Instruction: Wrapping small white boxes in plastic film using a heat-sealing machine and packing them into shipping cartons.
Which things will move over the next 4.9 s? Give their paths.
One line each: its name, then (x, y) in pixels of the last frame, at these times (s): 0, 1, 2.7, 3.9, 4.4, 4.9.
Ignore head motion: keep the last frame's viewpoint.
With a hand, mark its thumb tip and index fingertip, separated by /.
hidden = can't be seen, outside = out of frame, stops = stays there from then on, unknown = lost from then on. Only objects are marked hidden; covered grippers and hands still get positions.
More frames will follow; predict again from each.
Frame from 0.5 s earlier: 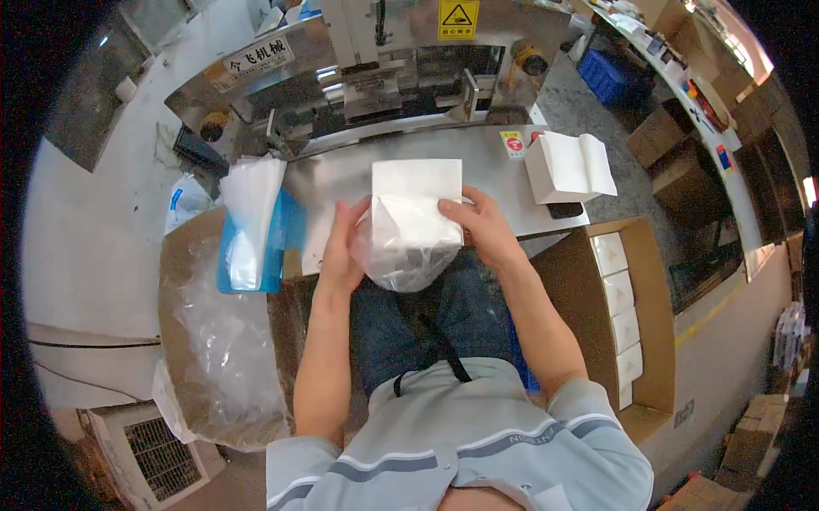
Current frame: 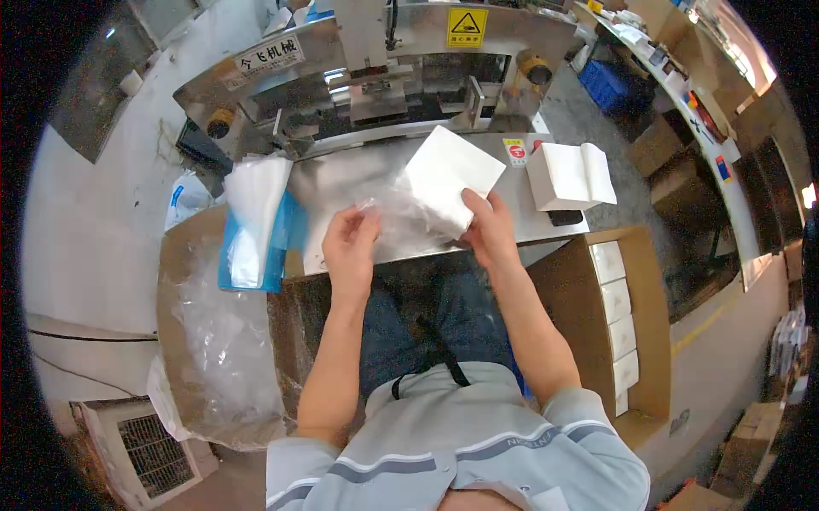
stack of white tissues: (453, 176) (472, 232) (205, 101) (331, 14) (327, 13) (319, 11)
clear plastic bag: (402, 211) (359, 182) stops
left hand: (376, 217)/(371, 211) (387, 196)/(444, 200) (175, 110)/(185, 110) (229, 73)/(226, 69) (230, 78)/(223, 72) (205, 57)/(204, 52)
right hand: (471, 192)/(472, 184) (520, 234)/(500, 198) (185, 80)/(249, 36) (339, 15)/(347, 20) (334, 3)/(346, 6) unknown

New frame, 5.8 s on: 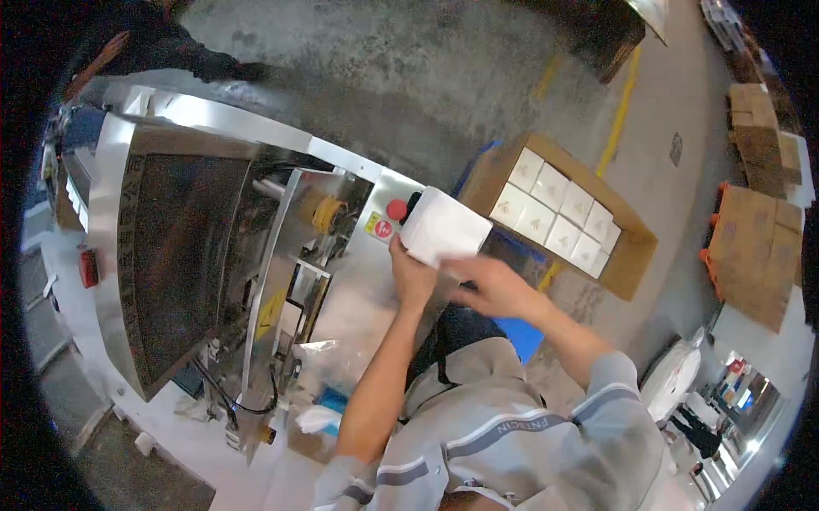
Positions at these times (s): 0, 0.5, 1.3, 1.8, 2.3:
stack of white tissues: (444, 229) (442, 230) (439, 304) (381, 384) (203, 489)
left hand: (440, 245)/(400, 232) (433, 248)/(401, 230) (337, 296)/(379, 267) (367, 413)/(320, 364) (212, 507)/(182, 477)
right hand: (459, 295)/(449, 266) (455, 229)/(453, 185) (474, 305)/(447, 257) (389, 402)/(374, 328) (219, 510)/(170, 466)

